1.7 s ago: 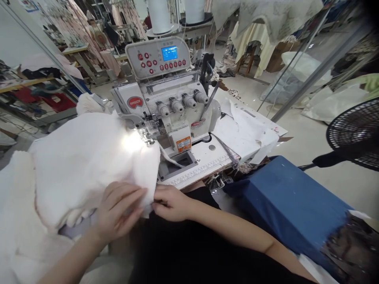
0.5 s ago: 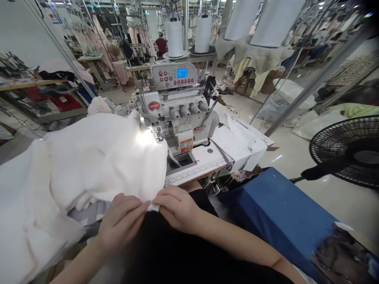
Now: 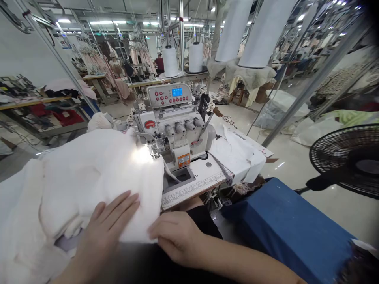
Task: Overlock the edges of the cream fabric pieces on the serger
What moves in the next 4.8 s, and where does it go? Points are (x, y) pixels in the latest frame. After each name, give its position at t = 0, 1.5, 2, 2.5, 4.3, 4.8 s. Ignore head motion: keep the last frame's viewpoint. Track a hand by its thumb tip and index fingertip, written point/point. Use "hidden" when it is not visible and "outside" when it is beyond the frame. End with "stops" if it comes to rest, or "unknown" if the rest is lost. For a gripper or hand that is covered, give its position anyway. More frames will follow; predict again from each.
cream fabric piece: (107, 177) (92, 164) (91, 176) (148, 240) hidden outside
cream fabric piece: (27, 209) (27, 209) (27, 209) (27, 209) outside outside
left hand: (121, 222)/(138, 203) (138, 152)/(144, 153) (117, 204)/(131, 184) (111, 267)/(100, 235) unknown
right hand: (158, 236)/(149, 242) (174, 178)/(169, 177) (170, 181)/(167, 182) (143, 215)/(143, 211) (99, 171)/(104, 166) (90, 155)/(98, 158)

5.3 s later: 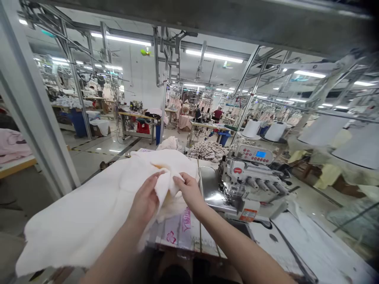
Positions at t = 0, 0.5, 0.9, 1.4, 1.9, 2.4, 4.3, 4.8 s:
cream fabric piece: (145, 177) (137, 191) (163, 193) (167, 194) (170, 194) (170, 194) (135, 213) (142, 228)
left hand: (159, 178)/(162, 172) (136, 174)/(135, 171) (179, 182)/(177, 172) (176, 186)/(179, 182) (176, 193)/(184, 186) (177, 194)/(182, 186) unknown
right hand: (174, 177)/(173, 181) (178, 176)/(176, 178) (182, 179)/(180, 179) (186, 179)/(184, 179) (188, 185)/(185, 180) (196, 181)/(188, 179) outside (189, 219)/(183, 182)

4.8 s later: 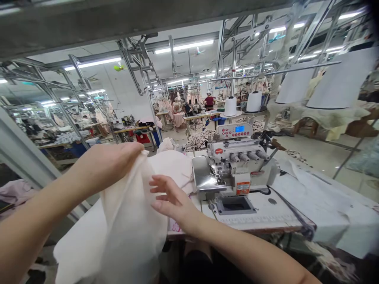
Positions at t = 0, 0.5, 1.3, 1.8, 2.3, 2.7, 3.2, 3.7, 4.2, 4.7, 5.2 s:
cream fabric piece: (133, 225) (154, 218) (132, 221) (154, 228) (151, 226) (162, 211) (193, 215) (200, 211) stops
left hand: (136, 156)/(140, 151) (159, 151)/(160, 150) unknown
right hand: (150, 206)/(152, 179) (176, 184)/(173, 175) (163, 218)/(171, 218) (172, 221)/(185, 220) (170, 234)/(183, 231) (180, 201)/(182, 192) (227, 226)/(229, 226) (224, 182)/(225, 184) (226, 177)/(226, 179) (227, 218)/(233, 226) (229, 222)/(230, 230)

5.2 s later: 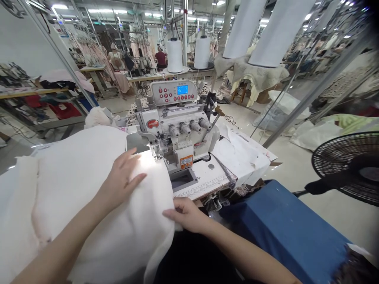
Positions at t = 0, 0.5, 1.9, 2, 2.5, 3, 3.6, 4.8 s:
cream fabric piece: (127, 217) (110, 203) (116, 174) (116, 170) (107, 175) (108, 175) (110, 178) (111, 173)
left hand: (143, 175)/(139, 158) (110, 166)/(99, 161) unknown
right hand: (164, 216)/(167, 220) (158, 217)/(163, 218) (152, 199)/(150, 200) (150, 201)/(149, 200) (155, 194)/(161, 193) (156, 188)/(158, 193) (154, 192)/(156, 197) (157, 204)/(160, 195)

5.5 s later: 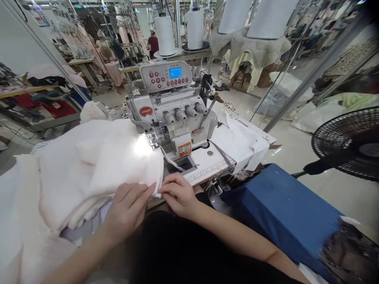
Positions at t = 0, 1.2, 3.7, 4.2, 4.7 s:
cream fabric piece: (104, 166) (86, 151) hidden hidden hidden
left hand: (146, 196)/(159, 186) (130, 163)/(148, 153) unknown
right hand: (163, 192)/(158, 193) (165, 159)/(160, 162) unknown

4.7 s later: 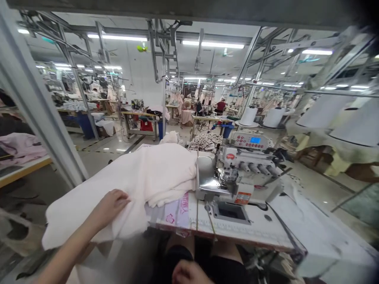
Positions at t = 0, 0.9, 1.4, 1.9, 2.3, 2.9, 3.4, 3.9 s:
cream fabric piece: (130, 185) (135, 181) (137, 186) (140, 180) (149, 178) (154, 181) (157, 182) (140, 200)
left hand: (131, 199)/(129, 199) (124, 216)/(129, 213) (56, 225)/(51, 231) (125, 163)/(121, 156) (159, 170)/(159, 170) (156, 173)/(158, 168) (164, 176)/(164, 167) (147, 162)/(148, 160)
right hand: (171, 273)/(169, 275) (187, 166)/(189, 167) (186, 161)/(188, 163) (171, 157)/(173, 161) (165, 170)/(164, 171) (165, 170)/(160, 169) (167, 172)/(162, 169) (154, 173)/(153, 158)

